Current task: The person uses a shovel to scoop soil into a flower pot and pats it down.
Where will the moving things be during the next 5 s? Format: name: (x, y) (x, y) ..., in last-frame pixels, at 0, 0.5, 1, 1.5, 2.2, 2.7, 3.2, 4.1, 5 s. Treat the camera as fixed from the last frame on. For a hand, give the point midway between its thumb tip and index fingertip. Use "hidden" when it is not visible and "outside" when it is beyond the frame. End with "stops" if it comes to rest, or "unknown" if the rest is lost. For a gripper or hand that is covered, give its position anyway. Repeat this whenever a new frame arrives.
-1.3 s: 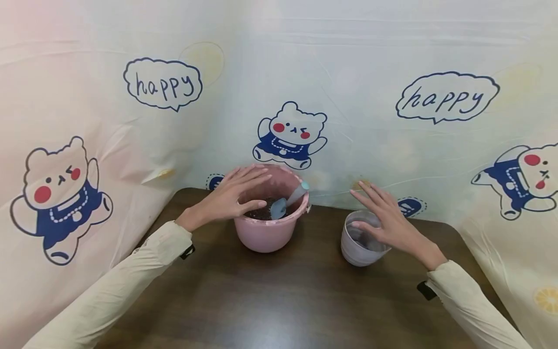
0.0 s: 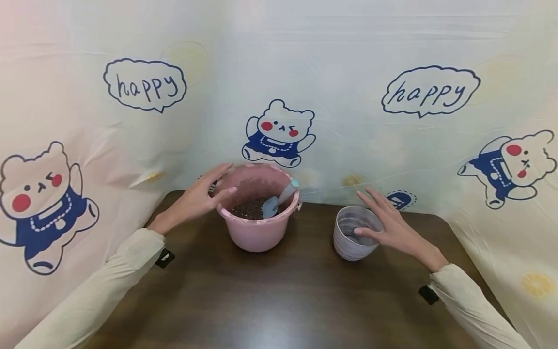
gray ribbed flower pot: (357, 234) (357, 234) (357, 234) (355, 233) (351, 229) (346, 226) (345, 225) stops
left hand: (226, 176) (218, 176) (214, 179) (212, 179) (213, 181) (216, 181) (217, 183) (225, 189) (226, 190)
right hand: (350, 213) (350, 221) (350, 227) (346, 230) (341, 226) (337, 222) (335, 221) (335, 218) (326, 192)

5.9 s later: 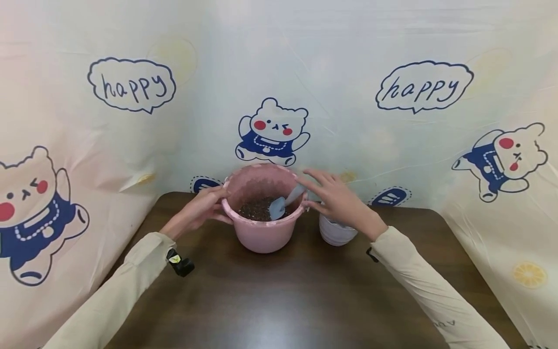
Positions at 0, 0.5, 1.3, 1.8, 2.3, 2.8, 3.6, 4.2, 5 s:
small light blue shovel: (286, 202) (285, 203) (287, 203) (291, 191) (289, 198) (287, 199) (276, 206) (276, 206) (273, 202)
right hand: (291, 192) (286, 197) (288, 195) (291, 183) (284, 179) (284, 184) (278, 200) stops

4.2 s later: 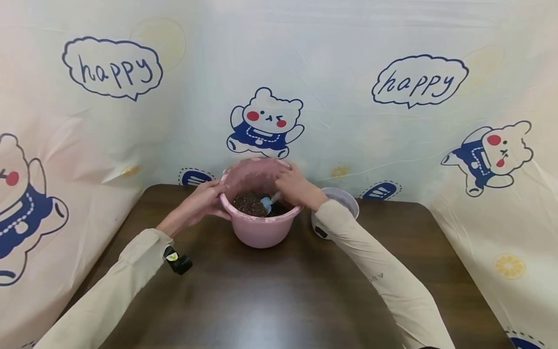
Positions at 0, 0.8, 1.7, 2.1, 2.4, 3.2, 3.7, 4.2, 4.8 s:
small light blue shovel: (270, 201) (268, 196) (271, 183) (283, 179) (289, 178) (317, 176) (342, 184) (356, 194) (360, 201)
right hand: (271, 195) (269, 193) (276, 181) (289, 180) (295, 180) (326, 178) (351, 188) (367, 200) (370, 206)

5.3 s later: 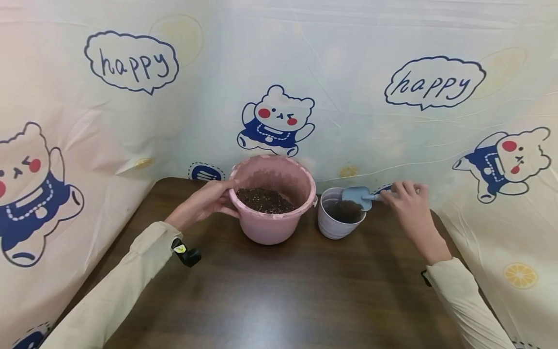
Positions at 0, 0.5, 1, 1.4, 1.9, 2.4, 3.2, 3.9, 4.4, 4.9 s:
small light blue shovel: (370, 198) (369, 185) (341, 168) (315, 172) (298, 183) (295, 187) (289, 192) (283, 198) (277, 200) (274, 203)
right hand: (378, 195) (382, 182) (353, 166) (325, 169) (304, 172) (296, 175) (289, 180) (284, 191) (278, 197) (277, 200)

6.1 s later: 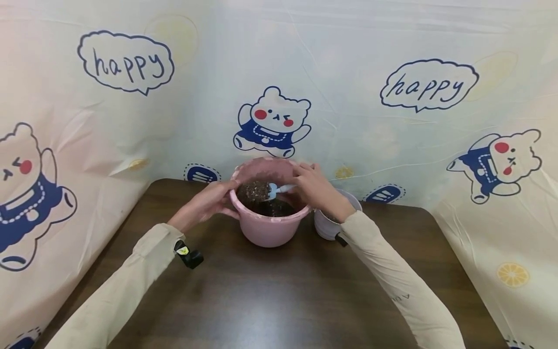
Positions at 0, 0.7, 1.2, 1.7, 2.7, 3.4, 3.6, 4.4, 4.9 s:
small light blue shovel: (274, 190) (283, 183) (293, 182) (307, 178) (354, 178) (365, 191) (367, 193) (367, 180) (339, 167)
right hand: (277, 190) (289, 184) (299, 183) (314, 181) (362, 183) (371, 192) (373, 191) (380, 177) (352, 166)

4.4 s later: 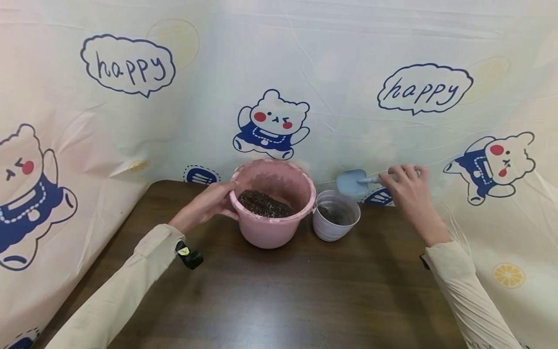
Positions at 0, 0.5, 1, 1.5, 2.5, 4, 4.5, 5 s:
small light blue shovel: (364, 181) (337, 168) (304, 180) (292, 187) (284, 196) (270, 200) (270, 200) (271, 195)
right hand: (377, 178) (350, 168) (311, 174) (294, 177) (280, 186) (268, 197) (271, 196) (276, 191)

